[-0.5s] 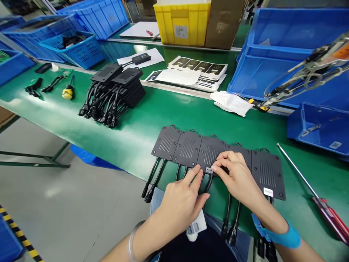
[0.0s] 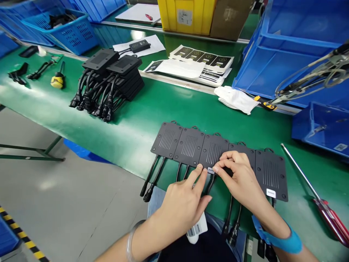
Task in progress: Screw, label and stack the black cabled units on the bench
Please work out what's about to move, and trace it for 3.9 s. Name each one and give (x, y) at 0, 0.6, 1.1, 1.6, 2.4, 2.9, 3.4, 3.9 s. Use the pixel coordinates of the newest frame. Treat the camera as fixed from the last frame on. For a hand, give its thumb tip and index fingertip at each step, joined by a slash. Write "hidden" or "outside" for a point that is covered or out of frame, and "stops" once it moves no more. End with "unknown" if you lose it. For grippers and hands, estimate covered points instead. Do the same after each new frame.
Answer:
white sheet of small labels: (197, 226) (197, 226) (198, 213) (196, 204) (186, 198) (187, 197) (182, 194) (181, 191)
left hand: (206, 195)/(206, 171) (205, 195)/(209, 174) (199, 180)/(202, 167) (190, 188)/(191, 190) (181, 182)/(177, 189) (182, 184)/(178, 190) (186, 201)/(184, 185) (168, 177)/(176, 168)
right hand: (215, 166)/(214, 171) (216, 165)/(215, 170) (223, 189)/(213, 174) (205, 194)/(204, 201) (199, 188)/(192, 186) (191, 190)/(185, 193) (191, 192)/(182, 189) (194, 163)/(201, 155)

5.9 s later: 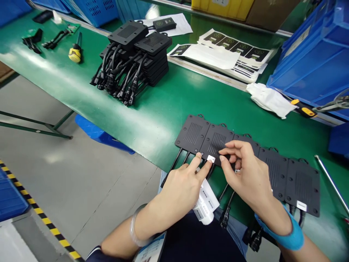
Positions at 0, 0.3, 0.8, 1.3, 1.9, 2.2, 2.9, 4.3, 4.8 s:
black cabled unit: (246, 144) (246, 144) (246, 144) (246, 144) (246, 144) (246, 144) (246, 144) (246, 144) (270, 164)
black cabled unit: (273, 171) (273, 171) (273, 171) (273, 171) (273, 171) (273, 171) (273, 171) (288, 179) (278, 171)
white sheet of small labels: (205, 202) (204, 201) (178, 189) (182, 189) (183, 189) (183, 189) (179, 182) (288, 111) (288, 111)
small white label: (221, 151) (218, 149) (188, 147) (187, 148) (186, 148) (186, 148) (186, 147) (186, 147) hidden
left hand: (191, 176)/(208, 160) (190, 174)/(204, 166) (164, 166)/(178, 148) (166, 168)/(179, 148) (167, 169)/(184, 148) (168, 170)/(185, 149) (166, 158)/(179, 145) (264, 198)/(313, 153) (258, 191)/(309, 134)
right hand: (221, 158)/(223, 148) (226, 168)/(215, 151) (192, 143)/(193, 149) (190, 143)/(191, 148) (190, 143)/(190, 147) (190, 143)/(190, 147) (215, 168)/(212, 152) unknown

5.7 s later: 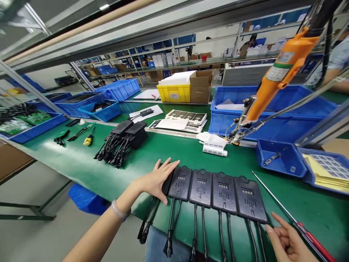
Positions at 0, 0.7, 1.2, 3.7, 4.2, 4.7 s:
white work glove: outside outside hidden hidden (344, 237) (344, 237)
left hand: (168, 202)/(180, 161) (165, 183)/(162, 162) (157, 171)/(160, 165) (187, 206)/(186, 190) (188, 200)/(186, 190) (188, 199)/(186, 191)
right hand: (266, 228)/(270, 214) outside unknown

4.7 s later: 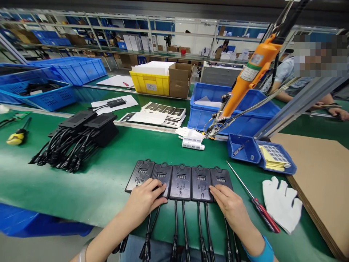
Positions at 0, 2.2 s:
white work glove: (282, 204) (226, 197)
left hand: (167, 196)/(165, 188) (146, 191)/(143, 160)
right hand: (214, 193)/(208, 189) (234, 201)/(236, 179)

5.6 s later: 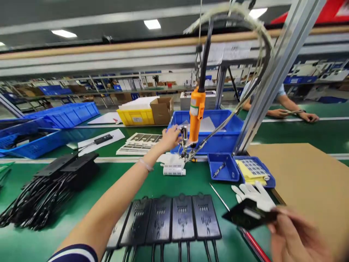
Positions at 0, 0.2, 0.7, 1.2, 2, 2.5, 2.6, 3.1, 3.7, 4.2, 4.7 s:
black and green faceplate sticker: (250, 215) (224, 197) (205, 211) (202, 211) (201, 210) (201, 210) (201, 210) (201, 210) (202, 211) stops
left hand: (182, 137)/(182, 131) (172, 180)/(175, 173) outside/(197, 237) (196, 257)/(197, 235) (195, 254)/(197, 235) (194, 252)/(197, 234) (195, 253)/(197, 234) (194, 254)/(197, 234) (192, 259)/(200, 235) stops
right hand: (276, 210)/(278, 211) (239, 185)/(241, 186) (208, 192)/(211, 193) (208, 193)/(210, 194) (208, 194)/(209, 194) (208, 193)/(209, 194) (208, 194)/(210, 194) (208, 193)/(210, 194) (207, 196)/(208, 193) stops

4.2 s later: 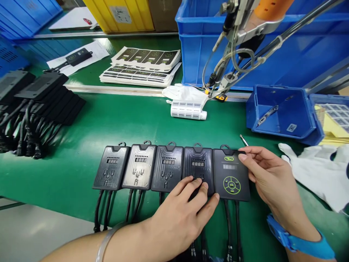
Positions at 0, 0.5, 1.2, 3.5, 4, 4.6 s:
black and green faceplate sticker: (231, 175) (231, 176) (233, 185) stops
sheet of black and green faceplate stickers: (146, 57) (146, 57) (146, 57) (154, 208) outside outside
black and green faceplate sticker: hidden hidden hidden (156, 207) hidden (217, 216)
left hand: (205, 212)/(219, 196) (206, 214)/(219, 195) (209, 213)/(217, 198) outside/(101, 180) unknown
right hand: (238, 154)/(239, 151) (237, 154)/(237, 151) (251, 156)/(245, 144) (178, 242)/(188, 188) unknown

